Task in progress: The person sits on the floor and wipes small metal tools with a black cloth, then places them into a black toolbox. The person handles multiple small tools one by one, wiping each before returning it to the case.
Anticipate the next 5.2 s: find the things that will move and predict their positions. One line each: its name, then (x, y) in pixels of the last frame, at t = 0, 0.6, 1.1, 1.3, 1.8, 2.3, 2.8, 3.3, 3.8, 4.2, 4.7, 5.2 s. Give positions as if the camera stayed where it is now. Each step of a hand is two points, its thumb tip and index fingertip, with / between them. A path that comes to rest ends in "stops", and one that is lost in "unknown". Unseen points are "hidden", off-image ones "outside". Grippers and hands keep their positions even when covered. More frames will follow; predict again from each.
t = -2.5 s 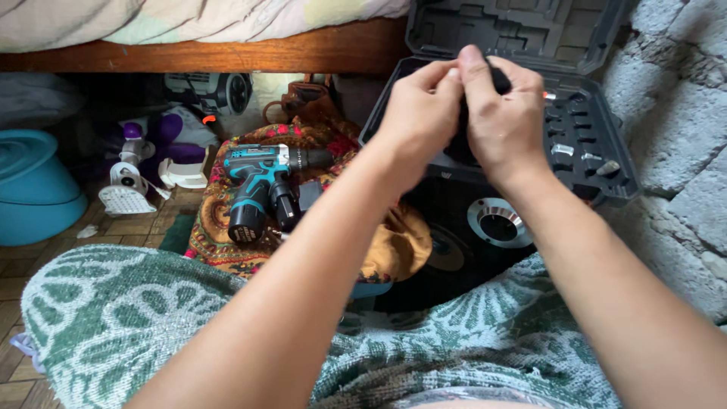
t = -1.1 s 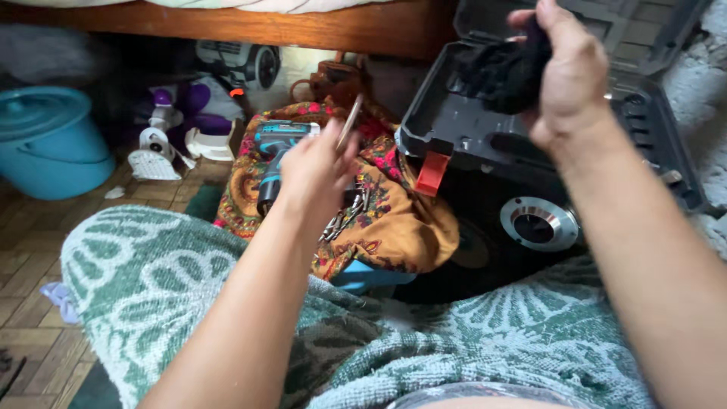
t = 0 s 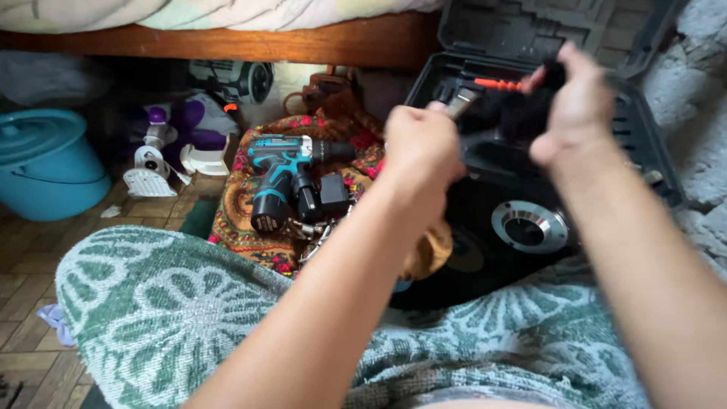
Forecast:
black cloth: (520, 109) (499, 83) (542, 65) (530, 98) (551, 54) (415, 119) (441, 137) (454, 109) (483, 109) (558, 111) (562, 111) (543, 104)
long brass-coloured drill bit: (457, 107) (435, 93) (442, 129) (444, 140) hidden hidden hidden hidden hidden hidden hidden hidden
short silver socket: hidden hidden hidden hidden hidden (371, 130) hidden hidden hidden (439, 130) (444, 126) hidden
left hand: (438, 102)/(441, 125) (417, 102)/(425, 119) (423, 78)/(412, 79) (424, 97)/(421, 98) (295, 232)/(302, 228) (359, 120)/(367, 136) (421, 126)/(424, 160) (452, 98)/(445, 127) (492, 91)/(478, 129) (443, 102)/(435, 83) (299, 248)/(300, 246) (343, 136)/(343, 153)
right hand: (555, 32)/(533, 63) (506, 27)/(491, 19) outside/(575, 11) (514, 95)/(525, 40) (544, 71)/(546, 56) (408, 102)/(401, 97) (424, 107)/(433, 123) (477, 56)/(458, 101) (507, 61)/(483, 92) (588, 81)/(574, 84) (581, 88)/(567, 88) (568, 73)/(539, 70)

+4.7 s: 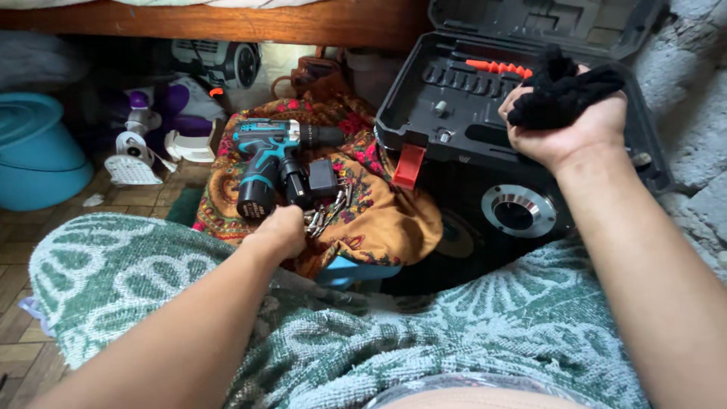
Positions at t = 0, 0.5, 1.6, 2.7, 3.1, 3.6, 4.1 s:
black cloth: (561, 91) (541, 82) (482, 109) (567, 97) (469, 92) (485, 99) (559, 109)
small silver screwdriver bit: hidden (351, 106) hidden (449, 111) stops
left hand: (295, 235)/(297, 233) (337, 119)/(337, 136) (462, 112)/(460, 96) (306, 236)/(302, 232) (424, 94)/(422, 104) (403, 110)/(375, 86) (437, 71)/(424, 49)
right hand: (581, 66)/(566, 66) (567, 50)/(538, 47) (505, 55)/(502, 86) (604, 52)/(580, 59) (501, 35)/(477, 52) (471, 39)/(474, 71) (602, 36)/(590, 62)

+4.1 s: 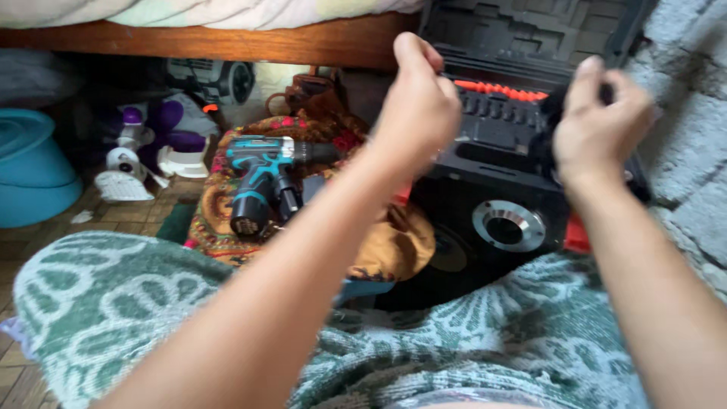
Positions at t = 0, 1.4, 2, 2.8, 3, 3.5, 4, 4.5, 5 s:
black cloth: (553, 125) (433, 128) (466, 104) (592, 104) (596, 104) (550, 120) (519, 116) (493, 95) (536, 107)
silver socket bit holder: hidden hidden hidden hidden hidden hidden (348, 143) (463, 96) (473, 90)
left hand: (435, 87)/(423, 66) (411, 129)/(402, 120) (455, 118)/(434, 105) (424, 84)/(423, 72) (402, 73)/(406, 48) (303, 243)/(290, 227) (344, 143)/(345, 143) (442, 85)/(429, 101) (450, 86)/(442, 101)
right hand: (593, 58)/(582, 81) (435, 60)/(434, 63) (469, 58)/(465, 63) (626, 42)/(617, 58) (631, 51)/(620, 65) (578, 61)/(568, 72) (539, 53)/(524, 68) (528, 3)/(543, 38) (557, 28)/(579, 48)

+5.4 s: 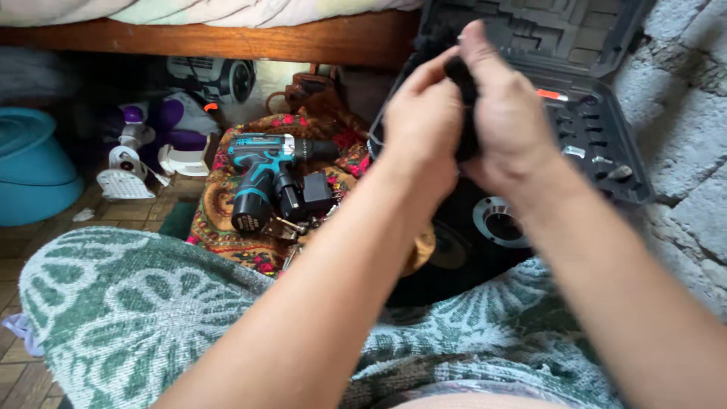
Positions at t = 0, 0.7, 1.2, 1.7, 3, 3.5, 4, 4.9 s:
black cloth: (460, 85) (481, 103) (496, 55) (526, 72) (472, 100) (501, 86) (618, 98) (532, 101)
silver socket bit holder: (471, 82) (466, 81) (500, 70) (498, 56) (425, 89) (470, 85) (450, 107) (428, 132)
left hand: (468, 67)/(472, 52) (453, 82)/(442, 88) (465, 58)/(477, 88) (480, 44)/(478, 83) (442, 85)/(413, 66) (459, 69)/(435, 17) (438, 98)/(448, 57) (307, 252)/(296, 243)
right hand: (493, 31)/(458, 63) (530, 28)/(498, 65) (543, 30)/(515, 54) (570, 62)/(542, 63) (443, 73)/(435, 105) (538, 19)/(506, 40) (689, 22)/(680, 41) (583, 51)/(565, 64)

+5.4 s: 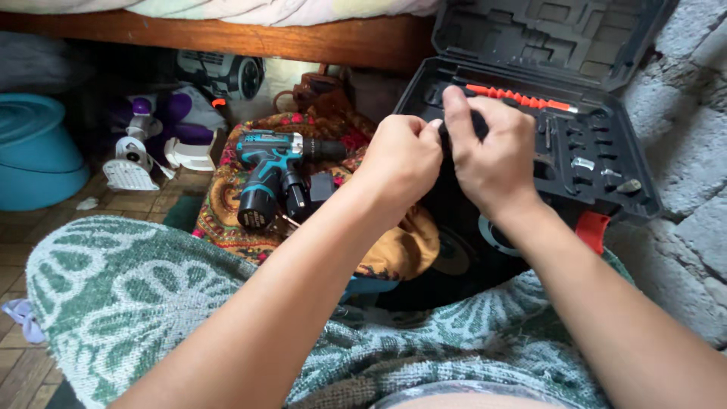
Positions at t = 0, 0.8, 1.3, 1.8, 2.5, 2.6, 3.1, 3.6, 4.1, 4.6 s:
black cloth: (466, 125) (494, 119) (499, 128) (487, 127) (531, 128) (538, 130) (543, 126) (469, 109) (500, 118) (489, 132)
small silver screwdriver bit: (436, 124) (473, 98) (480, 84) (483, 109) (437, 111) (433, 112) (416, 113) hidden hidden hidden
small silver screwdriver bit: hidden hidden hidden hidden hidden hidden hidden (438, 118) (450, 116) (462, 115)
left hand: (443, 117)/(443, 146) (465, 105)/(467, 133) (471, 88)/(470, 110) (485, 84)/(491, 34) (407, 81)/(412, 60) (362, 76)/(358, 44) (303, 232)/(310, 221) (443, 127)/(420, 88) (489, 104)/(479, 98) (448, 95)/(455, 116)
right hand: (448, 98)/(451, 114) (528, 43)/(496, 89) (524, 50)/(488, 89) (507, 55)/(487, 116) (617, 52)/(556, 87) (613, 65)/(561, 89) (591, 81)/(547, 89) (452, 80)/(457, 126) (517, 68)/(496, 97) (506, 62)/(513, 67)

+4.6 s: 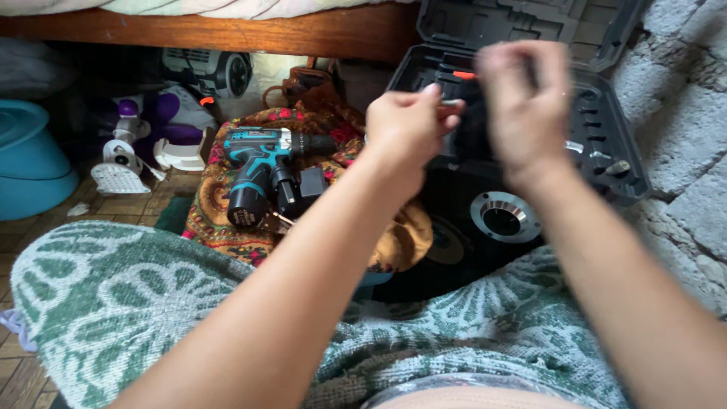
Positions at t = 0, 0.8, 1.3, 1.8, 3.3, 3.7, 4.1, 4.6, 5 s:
black cloth: (477, 119) (544, 121) (512, 129) (453, 94) (483, 93) (537, 84) (558, 111) (505, 125) (509, 110)
short silver socket: hidden hidden hidden (413, 72) (466, 70) (503, 101) (410, 112) stops
left hand: (436, 84)/(444, 105) (297, 177)/(301, 150) (277, 253)/(276, 245) (410, 80)/(413, 76) (456, 41)/(467, 57) (492, 83)/(494, 111) (426, 72)/(430, 59) (287, 258)/(285, 258) (357, 125)/(357, 140)
right hand: (492, 48)/(499, 53) (638, 38)/(582, 75) (583, 52)/(538, 87) (481, 64)/(475, 50) (520, 31)/(516, 25) (527, 50)/(521, 72) (614, 42)/(601, 64) (548, 63)/(542, 79) (561, 42)/(547, 54)

